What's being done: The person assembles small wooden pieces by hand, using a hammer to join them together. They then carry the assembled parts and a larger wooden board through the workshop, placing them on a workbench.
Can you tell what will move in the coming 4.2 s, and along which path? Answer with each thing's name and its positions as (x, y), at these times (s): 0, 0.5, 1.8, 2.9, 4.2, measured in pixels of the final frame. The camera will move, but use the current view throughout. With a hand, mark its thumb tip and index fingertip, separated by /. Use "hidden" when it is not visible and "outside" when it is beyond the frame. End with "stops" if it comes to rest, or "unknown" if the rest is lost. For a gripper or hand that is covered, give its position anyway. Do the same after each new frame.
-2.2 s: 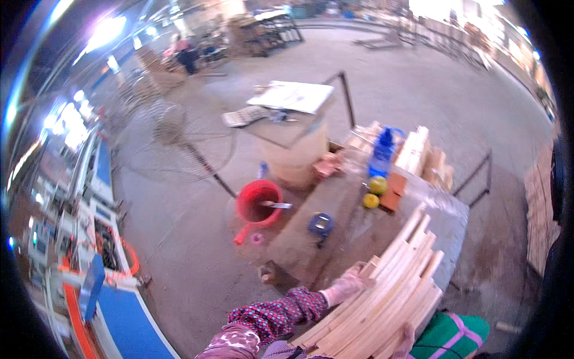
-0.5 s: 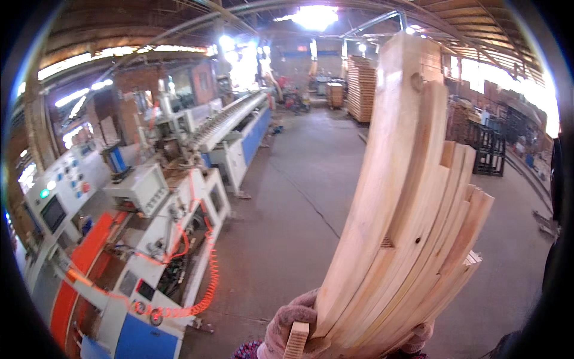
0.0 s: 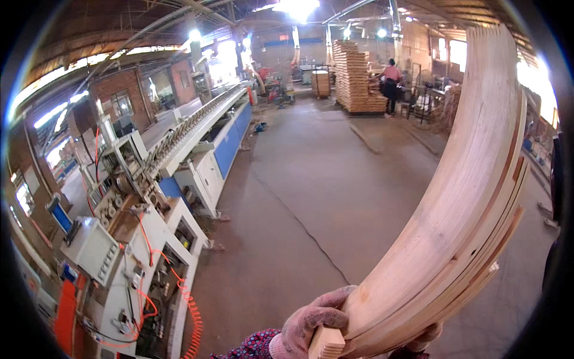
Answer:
bundle of long wooden slats: (448, 229) (359, 106) (331, 71) (322, 69) (325, 71)
small finger-jointed wood block: (326, 344) (312, 157) (314, 88) (312, 79) (310, 75)
left hand: (351, 343)/(344, 322) (326, 161)/(320, 150) (318, 89)/(316, 85) (314, 78)/(314, 77) (312, 75)/(312, 73)

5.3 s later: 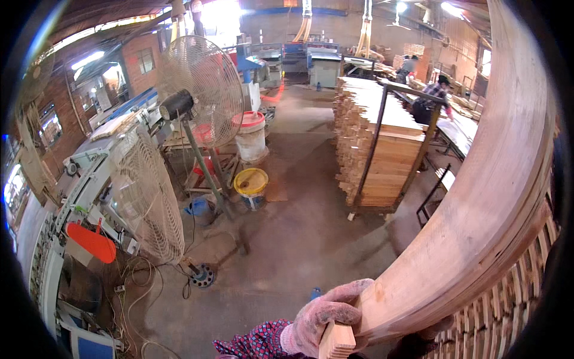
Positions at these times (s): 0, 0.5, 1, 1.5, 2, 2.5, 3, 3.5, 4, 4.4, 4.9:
bundle of long wooden slats: (484, 211) (377, 97) (358, 70) (338, 58) (332, 54) (323, 52) (325, 52) (326, 53) (323, 55) (322, 57) (320, 62)
small finger-jointed wood block: (337, 341) (313, 141) (314, 91) (310, 68) (308, 61) (306, 55) (309, 53) (315, 52) (315, 55) (315, 55) (313, 59)
left hand: (368, 336)/(366, 316) (328, 143)/(318, 129) (319, 90)/(320, 86) (316, 70)/(312, 64) (311, 62)/(311, 59) (309, 56)/(308, 54) (312, 53)/(312, 52) (318, 53)/(317, 52) (318, 55)/(317, 55) (317, 56)/(317, 56) (315, 59)/(314, 59)
right hand: (445, 310)/(448, 293) (401, 173)/(396, 166) (377, 120)/(375, 116) (352, 90)/(350, 91) (341, 78)/(344, 79) (329, 66)/(331, 66) (327, 61)/(330, 64) (330, 60)/(332, 61) (329, 57)/(330, 58) stops

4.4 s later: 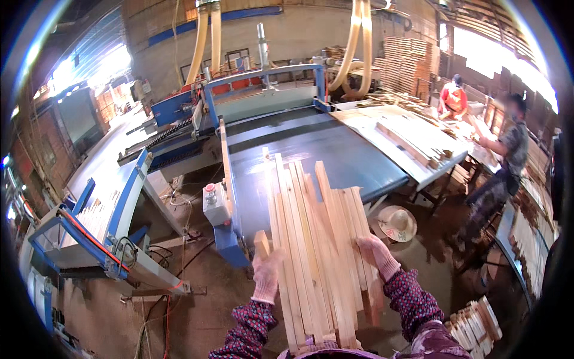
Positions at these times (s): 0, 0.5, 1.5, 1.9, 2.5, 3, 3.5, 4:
bundle of long wooden slats: (314, 251) (283, 210) (266, 209) (258, 199) (258, 199) hidden hidden hidden
small finger-jointed wood block: (262, 244) (247, 203) (240, 254) (246, 317) hidden hidden hidden hidden
left hand: (279, 252)/(272, 242) (257, 206)/(252, 205) (251, 248)/(239, 245) (250, 311)/(242, 307) unknown
right hand: (361, 242)/(351, 233) (309, 190)/(313, 184) (291, 189)/(292, 182) (299, 200)/(297, 190) outside unknown

